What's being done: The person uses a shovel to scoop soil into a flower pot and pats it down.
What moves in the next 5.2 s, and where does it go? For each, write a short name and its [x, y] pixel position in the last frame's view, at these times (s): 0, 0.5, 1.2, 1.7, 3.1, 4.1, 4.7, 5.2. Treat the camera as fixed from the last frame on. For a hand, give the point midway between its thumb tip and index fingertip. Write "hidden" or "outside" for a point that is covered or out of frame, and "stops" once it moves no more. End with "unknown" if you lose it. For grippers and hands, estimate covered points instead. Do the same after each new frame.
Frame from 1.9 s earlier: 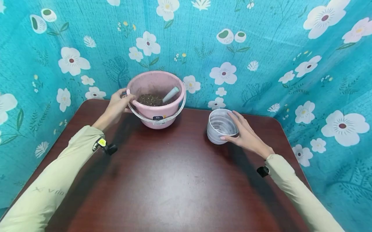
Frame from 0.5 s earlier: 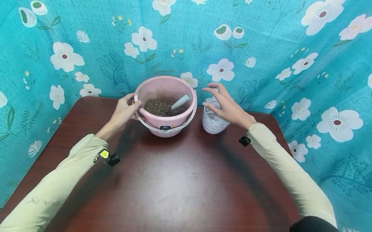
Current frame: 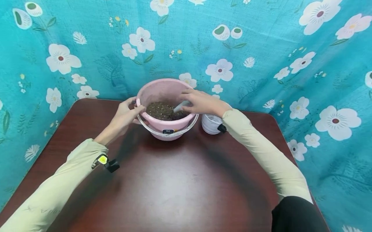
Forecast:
small light blue shovel: [176, 110] [179, 111] [175, 109] [174, 107] [180, 96] [200, 92] [221, 90] [232, 101]
right hand: [182, 104] [186, 109] [181, 107] [185, 105] [189, 94] [212, 91] [234, 90] [246, 100]

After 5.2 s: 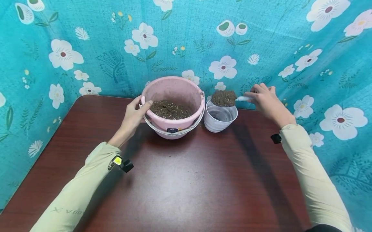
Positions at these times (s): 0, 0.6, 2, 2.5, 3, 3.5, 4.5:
small light blue shovel: [237, 99] [239, 99] [209, 78] [194, 86] [181, 94] [176, 102] [173, 107]
right hand: [249, 98] [253, 93] [224, 76] [207, 79] [184, 87] [183, 97] [180, 104]

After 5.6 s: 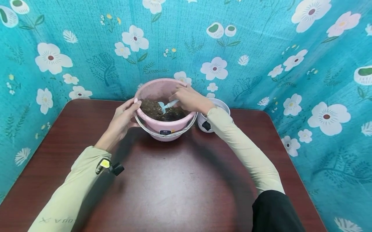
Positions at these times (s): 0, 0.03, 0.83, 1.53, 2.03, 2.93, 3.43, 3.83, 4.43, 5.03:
small light blue shovel: [166, 106] [166, 106] [173, 102] [184, 95] [199, 93] [227, 98] [234, 104] [234, 101] [231, 94] [200, 85]
right hand: [174, 105] [174, 105] [182, 101] [194, 95] [210, 93] [240, 100] [246, 103] [246, 99] [244, 93] [216, 82]

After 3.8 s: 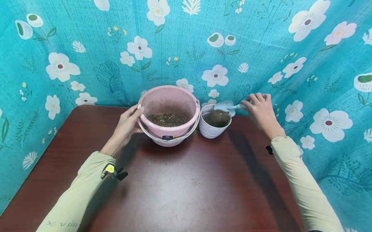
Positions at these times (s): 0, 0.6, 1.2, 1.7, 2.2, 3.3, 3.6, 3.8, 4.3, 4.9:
small light blue shovel: [235, 107] [232, 101] [201, 91] [185, 103] [181, 112] [169, 114] [170, 116] [169, 116] [169, 115] [171, 108]
right hand: [246, 105] [244, 99] [216, 89] [191, 100] [183, 104] [176, 111] [175, 115] [175, 115] [174, 113] [178, 107]

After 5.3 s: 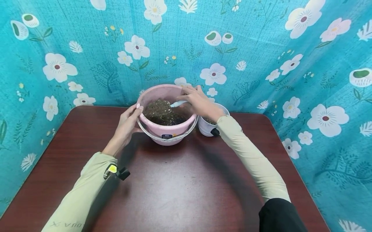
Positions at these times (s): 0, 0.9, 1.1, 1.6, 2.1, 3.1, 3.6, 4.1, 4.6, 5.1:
small light blue shovel: [173, 105] [188, 99] [193, 98] [209, 96] [223, 99] [230, 102] [226, 97] [218, 92] [203, 92] [183, 95]
right hand: [180, 103] [197, 98] [203, 98] [219, 96] [234, 99] [241, 99] [239, 96] [230, 91] [215, 91] [195, 90]

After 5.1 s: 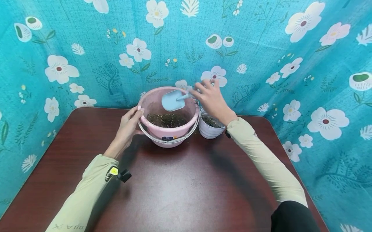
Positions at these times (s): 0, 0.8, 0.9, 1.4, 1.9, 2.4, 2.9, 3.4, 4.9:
small light blue shovel: [184, 97] [174, 112] [173, 112] [171, 115] [167, 116] [168, 120] [167, 117] [167, 114] [191, 96]
right hand: [195, 93] [179, 106] [180, 107] [177, 107] [174, 112] [174, 117] [173, 115] [174, 112] [202, 96]

